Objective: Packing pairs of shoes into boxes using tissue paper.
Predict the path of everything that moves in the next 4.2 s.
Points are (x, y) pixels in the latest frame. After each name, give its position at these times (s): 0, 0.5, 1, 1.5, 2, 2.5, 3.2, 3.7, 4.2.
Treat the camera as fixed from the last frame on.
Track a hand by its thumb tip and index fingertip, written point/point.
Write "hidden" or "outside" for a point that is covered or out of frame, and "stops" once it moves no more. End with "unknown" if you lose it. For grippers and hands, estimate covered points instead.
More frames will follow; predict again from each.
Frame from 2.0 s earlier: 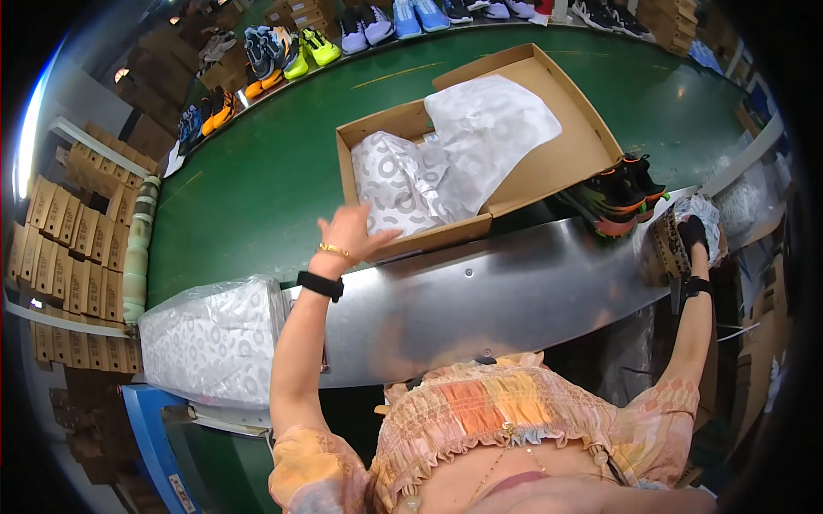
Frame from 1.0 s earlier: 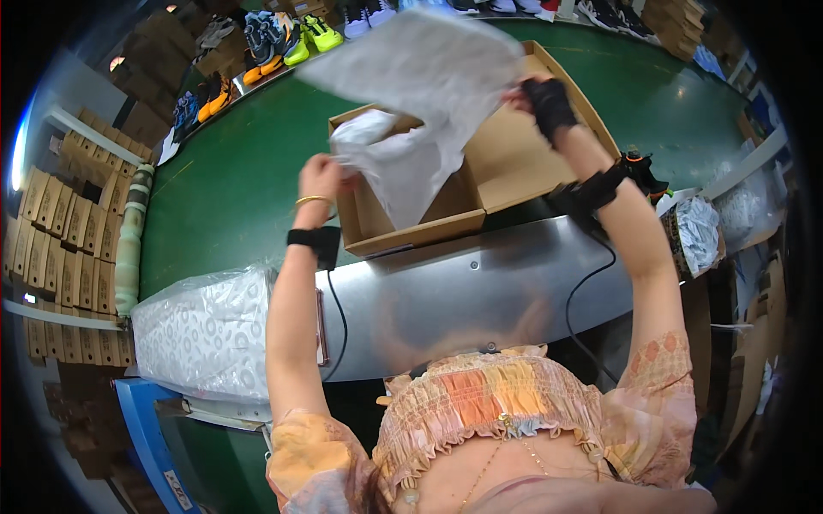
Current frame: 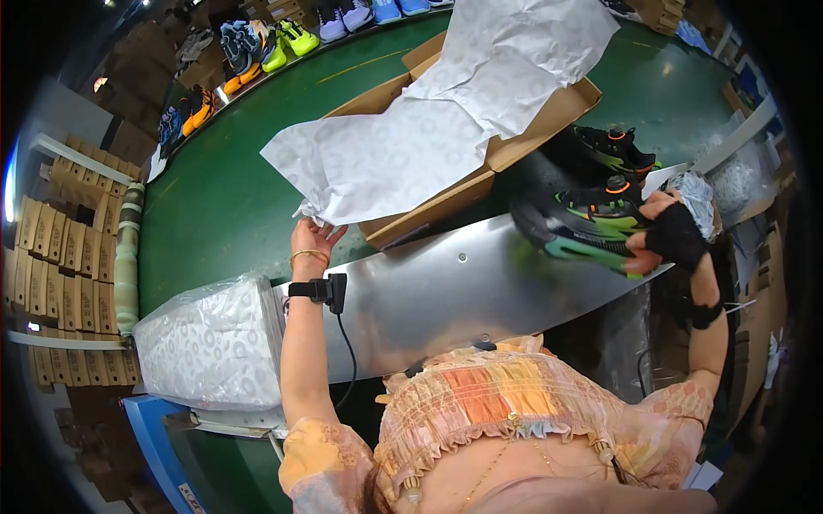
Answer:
brown cardboard shoe box: (450, 173) (450, 173) (435, 132) (431, 134) (404, 149) stops
white patterned tissue paper: (431, 128) (427, 101) (398, 130) (398, 124) (389, 146) (389, 146) (377, 147) (384, 123) (333, 173)
black, green and orange sneaker: (585, 229) (384, 156) (365, 216) stops
black, green and orange sneaker: (604, 152) (604, 152) (604, 152) (594, 161) (584, 207) (470, 214) (311, 254) (323, 160) (343, 170)
left hand: (313, 218)/(320, 210) (299, 201)/(301, 194) (382, 176)/(371, 159) (437, 176)/(427, 162) (509, 255)/(486, 193) (458, 263)/(425, 233) (281, 250)/(298, 235) (289, 148)/(304, 145) (330, 199)/(325, 202)
right hand: (634, 242)/(640, 224) (403, 163)/(406, 159) (462, 182)/(456, 174) (616, 160)/(624, 153) (558, 222)/(562, 216) (473, 292)/(476, 286) (422, 134)/(452, 113) (462, 66)/(464, 46) (455, 237)/(445, 214)

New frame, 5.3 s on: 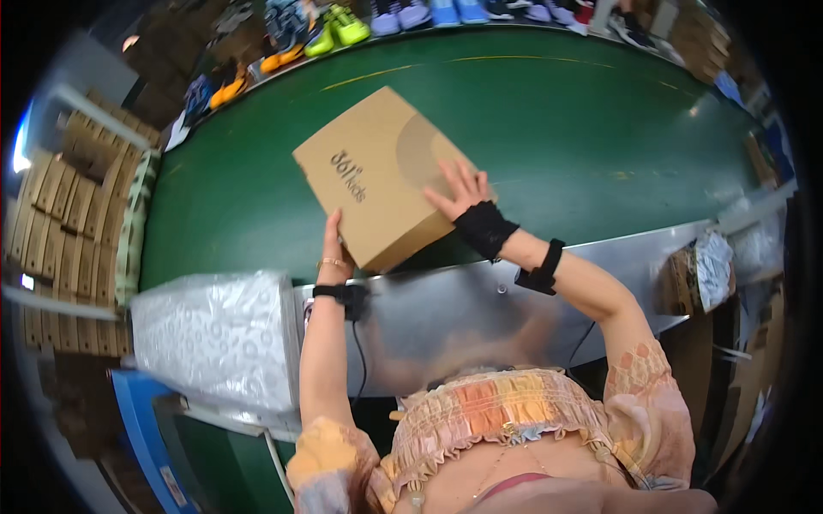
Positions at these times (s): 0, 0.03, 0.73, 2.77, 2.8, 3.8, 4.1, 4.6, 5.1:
brown cardboard shoe box: (386, 177) (387, 176) (188, 398) hidden hidden hidden hidden hidden hidden
left hand: (335, 210)/(353, 209) (333, 208)/(354, 206) (209, 455)/(216, 428) (409, 361)/(394, 350) (409, 362)/(394, 351) (398, 356)/(388, 346) (396, 349)/(380, 334) (410, 344)/(389, 323) (414, 349)/(391, 325)
right hand: (442, 204)/(425, 193) (441, 201)/(424, 189) (614, 249)/(621, 226) (605, 322)/(613, 312) (605, 321)/(613, 313) (596, 317)/(597, 311) (587, 314)/(591, 309) (575, 309)/(592, 304) (578, 316)/(596, 311)

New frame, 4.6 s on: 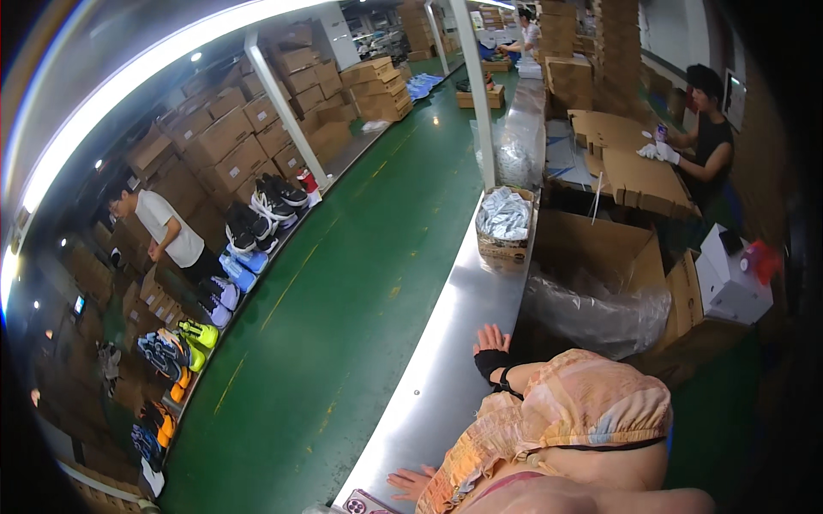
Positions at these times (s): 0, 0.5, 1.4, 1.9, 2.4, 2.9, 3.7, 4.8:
right hand: (476, 347)/(481, 333) (482, 348)/(486, 332) (478, 350)/(482, 335) (477, 346)/(481, 330) (485, 328)/(493, 310) unknown

